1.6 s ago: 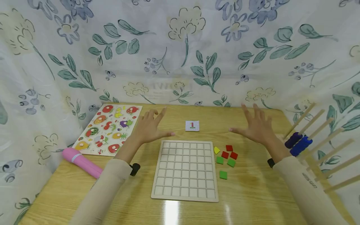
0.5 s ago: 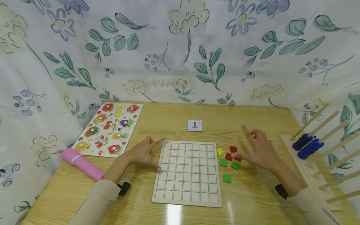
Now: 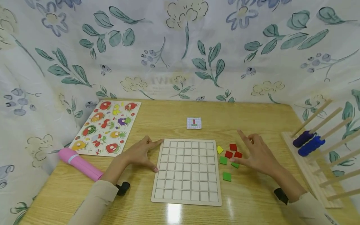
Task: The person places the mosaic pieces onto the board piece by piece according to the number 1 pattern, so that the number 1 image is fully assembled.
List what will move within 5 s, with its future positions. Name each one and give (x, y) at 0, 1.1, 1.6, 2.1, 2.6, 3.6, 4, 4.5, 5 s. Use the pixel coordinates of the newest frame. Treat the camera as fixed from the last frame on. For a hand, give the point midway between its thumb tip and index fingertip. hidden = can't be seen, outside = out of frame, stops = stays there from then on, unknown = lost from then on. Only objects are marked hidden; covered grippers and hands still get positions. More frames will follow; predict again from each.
yellow triangular mosaic tile: (219, 149) (219, 149) (219, 149) (219, 149) (220, 151) (201, 148) (194, 147) (186, 148) (181, 151)
right hand: (231, 145) (221, 146) (218, 148) (217, 149) (218, 150) (198, 150) (192, 149) (184, 149) (179, 151)

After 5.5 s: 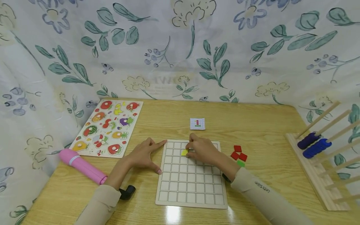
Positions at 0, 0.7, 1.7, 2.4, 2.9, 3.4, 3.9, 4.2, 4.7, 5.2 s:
red square mosaic tile: (237, 149) (237, 149) (237, 149) (237, 149) (237, 149) (239, 149) (239, 146) (232, 145) (224, 145) (212, 146)
right hand: (182, 153) (184, 150) (229, 144) (234, 144) (233, 148) (235, 149) (234, 148) (227, 146) (220, 146) (208, 147)

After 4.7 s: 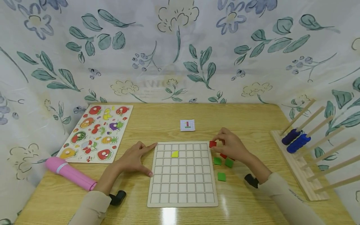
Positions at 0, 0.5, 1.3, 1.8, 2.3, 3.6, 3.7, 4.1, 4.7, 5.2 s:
red square mosaic tile: (213, 144) (201, 146) (190, 149) (185, 152) (183, 154) stops
right hand: (208, 146) (197, 147) (186, 151) (181, 155) (178, 155) (177, 155) (177, 155) (185, 149) (205, 149) (221, 151)

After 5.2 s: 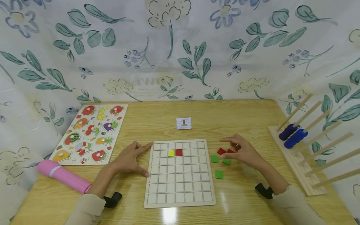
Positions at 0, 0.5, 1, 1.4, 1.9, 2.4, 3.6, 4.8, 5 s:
red square mosaic tile: (231, 152) (231, 152) (231, 152) (231, 152) (231, 153) (232, 151) (202, 155) (183, 158) (181, 159)
right hand: (217, 149) (226, 148) (228, 150) (227, 152) (227, 153) (228, 153) (198, 157) (178, 159) (176, 160)

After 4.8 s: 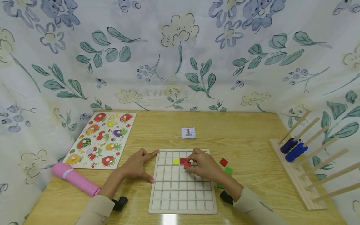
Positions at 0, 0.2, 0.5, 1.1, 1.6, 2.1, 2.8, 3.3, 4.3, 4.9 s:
right hand: (183, 166) (181, 167) (180, 168) (179, 170) (180, 167) (193, 165) (209, 161) (218, 160) (221, 162) (221, 161)

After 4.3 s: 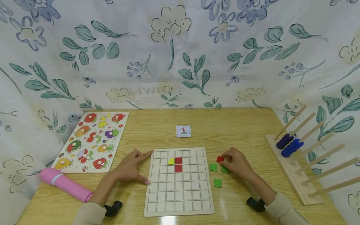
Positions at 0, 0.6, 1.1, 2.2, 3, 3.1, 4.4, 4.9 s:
red square mosaic tile: (220, 159) (221, 158) (216, 159) (195, 166) (182, 175) (181, 175) stops
right hand: (217, 161) (217, 159) (212, 161) (192, 169) (178, 176) (177, 177) (174, 178) (191, 168)

